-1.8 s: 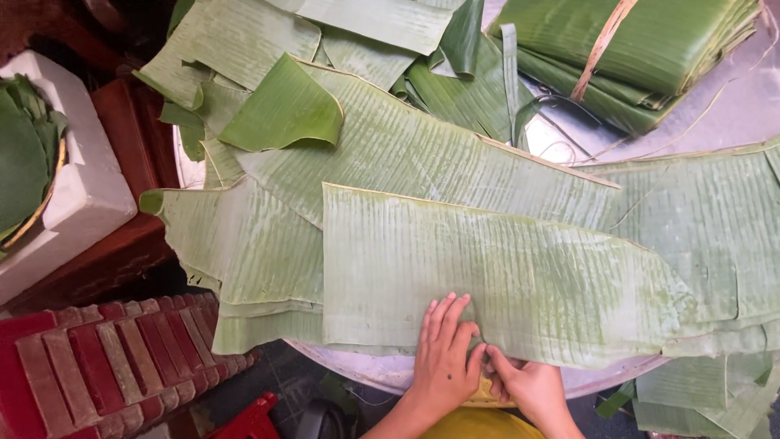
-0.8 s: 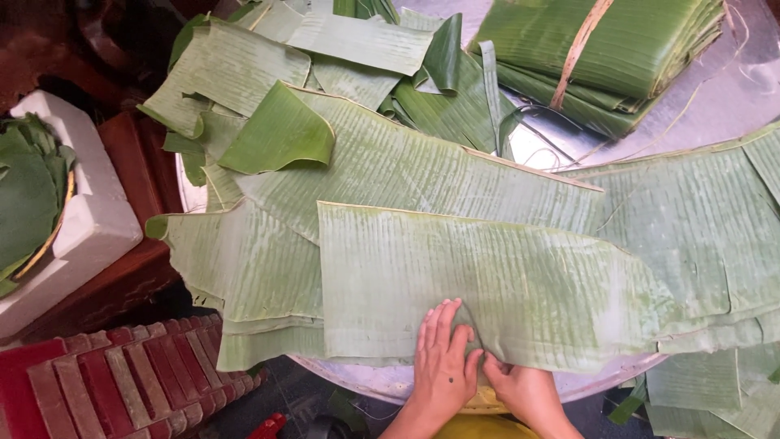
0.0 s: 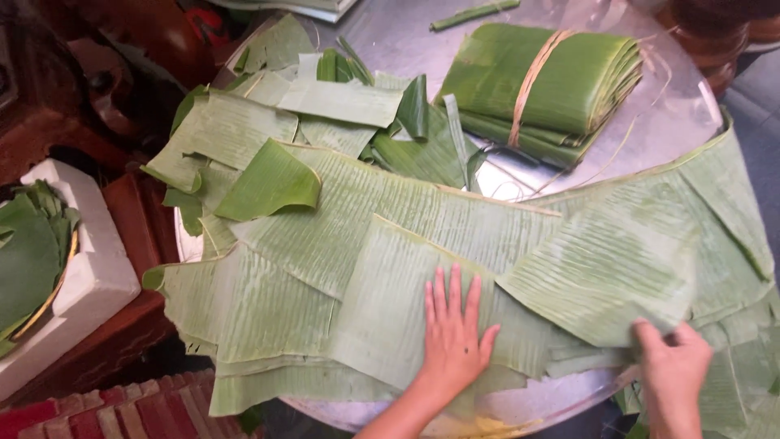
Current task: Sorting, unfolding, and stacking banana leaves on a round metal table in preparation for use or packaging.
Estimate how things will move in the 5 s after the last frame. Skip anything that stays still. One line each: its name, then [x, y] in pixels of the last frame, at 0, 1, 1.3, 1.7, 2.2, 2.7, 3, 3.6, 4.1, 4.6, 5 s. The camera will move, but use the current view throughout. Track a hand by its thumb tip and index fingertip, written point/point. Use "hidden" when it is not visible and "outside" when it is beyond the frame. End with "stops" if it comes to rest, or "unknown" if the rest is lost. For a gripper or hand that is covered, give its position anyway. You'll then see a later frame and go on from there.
pale banana leaf section with straight edge: [408, 311] [397, 294] [462, 317] [462, 317] [462, 317] [462, 317] [462, 317] [462, 317] [462, 317] [371, 299] [680, 297]
tapered banana leaf piece: [603, 271] [635, 351] [635, 351] [653, 313] [577, 301] [417, 291] [390, 296] [382, 293] [382, 293] [425, 325] [734, 302]
left hand: [494, 328]/[476, 281] [455, 290]/[450, 250] [456, 290]/[451, 250] [456, 289]/[452, 254] [507, 331]/[502, 265] [363, 230]/[353, 204] [448, 248]/[463, 214] [449, 250]/[465, 219] [444, 269]/[467, 263] [419, 245]/[411, 216] [393, 276]/[380, 249]
right hand: [637, 325]/[636, 325] [496, 338]/[493, 336] [564, 297]/[545, 299] [671, 231]/[674, 236] [650, 209]/[643, 206] [484, 196]/[481, 194] [479, 209]/[474, 212] [530, 246]/[532, 249] [687, 294]/[715, 264] [433, 301]/[455, 270] [650, 304]/[652, 279]

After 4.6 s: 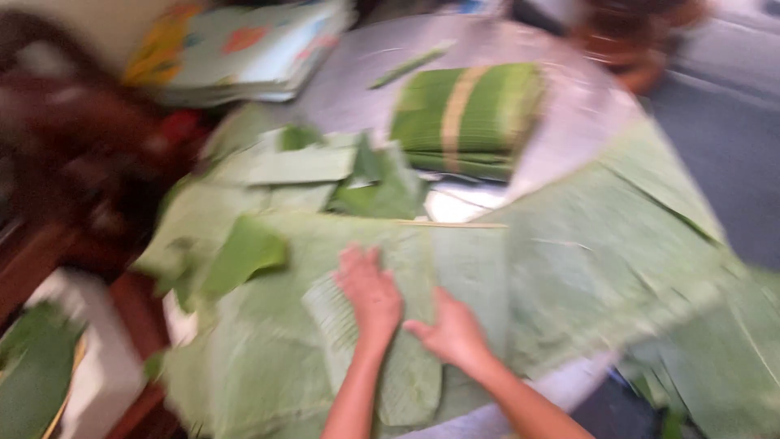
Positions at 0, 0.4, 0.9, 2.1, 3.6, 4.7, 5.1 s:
pale banana leaf section with straight edge: [353, 335] [641, 272] hidden hidden hidden hidden hidden
tapered banana leaf piece: [396, 348] [667, 266] hidden hidden hidden hidden hidden
long banana leaf with curled tip: [329, 250] [329, 250] [381, 285] [340, 328] [442, 273] [447, 280] [426, 280]
left hand: [386, 275]/[373, 249] [360, 308]/[344, 286] [460, 386]/[460, 353] [440, 370]/[404, 334] [449, 344]/[452, 323] [466, 344]/[453, 325] [464, 353]/[449, 327]
right hand: [406, 324]/[423, 291] [609, 285]/[608, 261] [684, 277]/[683, 251] [475, 322]/[485, 325] [501, 358]/[501, 368] [479, 350]/[489, 390] [492, 354]/[501, 368]

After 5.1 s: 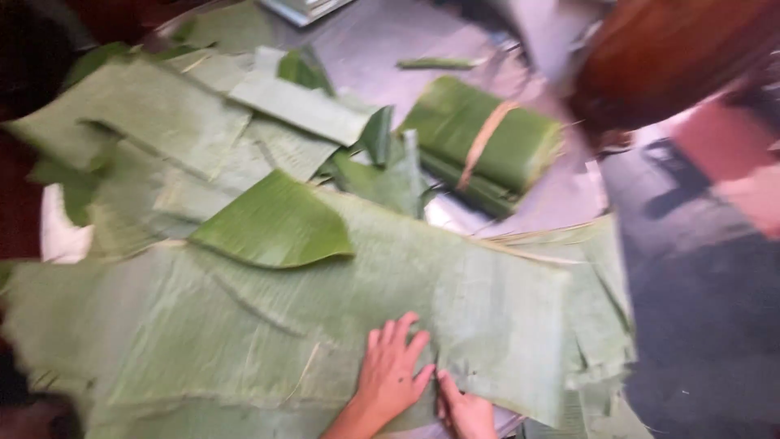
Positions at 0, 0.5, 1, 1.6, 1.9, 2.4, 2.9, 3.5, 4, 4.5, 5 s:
long banana leaf with curled tip: [390, 280] [382, 281] [353, 317] [331, 368] [317, 367] [324, 358] [290, 324] [278, 295] [411, 320] [413, 338] [524, 318]
square banana leaf piece: hidden [528, 321] [523, 326] [520, 354] [544, 322] [561, 353] [557, 352] [551, 347] [627, 390] hidden hidden
left hand: [437, 369]/[429, 340] [457, 289]/[461, 271] [452, 257]/[451, 264] [423, 283]/[419, 294] [426, 295]/[420, 313] [426, 355]/[434, 358] [391, 262]/[398, 272] [375, 242]/[372, 253] [499, 359]/[521, 350] [407, 295]/[424, 271] [305, 237]/[303, 209]
right hand: [449, 372]/[454, 388] [534, 370]/[501, 368] [568, 404]/[575, 386] [488, 429]/[501, 393] [572, 391]/[556, 366] [497, 311]/[519, 278] [493, 321]/[501, 283] [510, 315]/[527, 274] [630, 379]/[621, 358] [451, 433]/outside [634, 376]/[614, 353]

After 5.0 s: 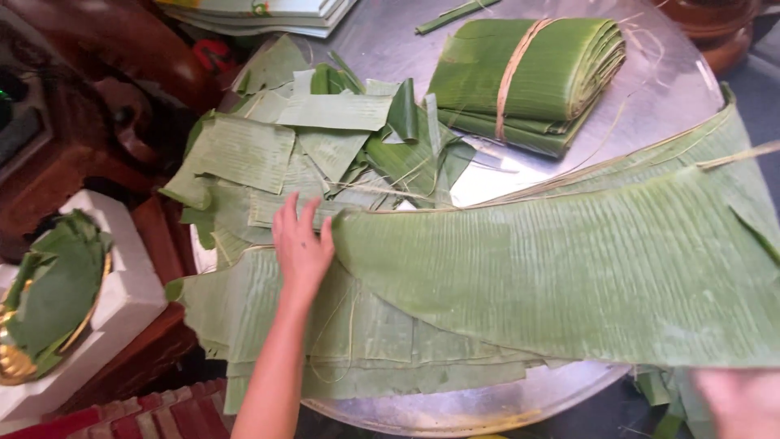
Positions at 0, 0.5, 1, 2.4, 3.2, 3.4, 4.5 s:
long banana leaf with curled tip: [561, 274] [539, 267] [524, 269] [523, 270] [421, 284] [414, 289] [297, 292]
square banana leaf piece: hidden hidden hidden hidden [646, 238] [653, 246] [620, 291]
left hand: [332, 227]/[324, 203] [528, 353]/[535, 338] [526, 357]/[526, 350] [489, 335]/[497, 325] [493, 338]/[509, 316] [522, 300]/[519, 298] [383, 269]/[400, 262]
right hand: [739, 332]/[712, 305] [555, 348]/[584, 354] [531, 360]/[541, 391] [565, 344]/[556, 381] [645, 250]/[648, 216] [547, 226]/[563, 189] [527, 254]/[532, 224]

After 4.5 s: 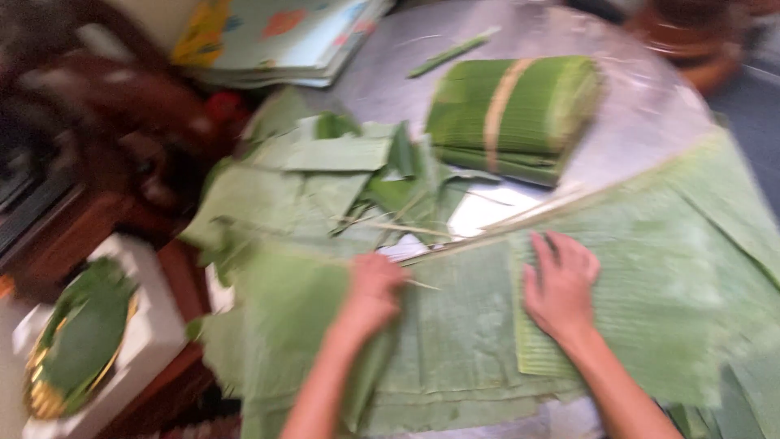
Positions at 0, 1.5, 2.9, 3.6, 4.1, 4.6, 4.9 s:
long banana leaf with curled tip: [305, 323] [417, 324] [580, 306] [575, 306] [568, 304] [544, 311] [538, 313]
square banana leaf piece: [615, 311] [644, 261] stops
left hand: [386, 297]/[401, 291] [434, 350]/[444, 304] [471, 338]/[464, 369] [467, 357]/[456, 381] [456, 351]/[460, 384] [473, 353]/[478, 386] [484, 359]/[488, 394]
right hand: [524, 277]/[527, 248] [512, 401]/[515, 411] [479, 355]/[474, 339] [489, 371]/[473, 363] [485, 365]/[475, 357] [494, 362]/[492, 359] [488, 364]/[487, 363]

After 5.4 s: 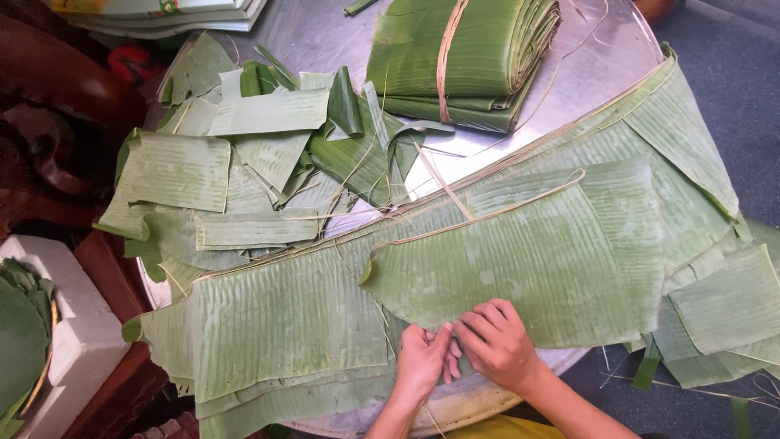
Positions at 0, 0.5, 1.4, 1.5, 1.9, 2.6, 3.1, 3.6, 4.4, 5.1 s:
long banana leaf with curled tip: [506, 268] [510, 268] [526, 268] [528, 266] [396, 310] [345, 301] [383, 301] [414, 306] [396, 322] [371, 317]
square banana leaf piece: hidden hidden hidden hidden [567, 261] [510, 268] stops
left hand: [454, 323]/[461, 356] [450, 324]/[458, 358] [443, 321]/[451, 355] [434, 318]/[436, 346] [307, 264]/[294, 265] [413, 317]/[393, 280] [393, 347]/[411, 349] [390, 265]/[373, 245] [403, 268]/[400, 271] [418, 313]/[436, 290]
right hand: [460, 334]/[459, 326] [458, 335]/[455, 327] [462, 340]/[454, 329] [462, 338]/[457, 332] [494, 290]/[498, 262] [466, 361]/[473, 359] [436, 359]/[438, 354] [494, 254]/[491, 224] [413, 265]/[415, 266] [485, 218]/[487, 214]

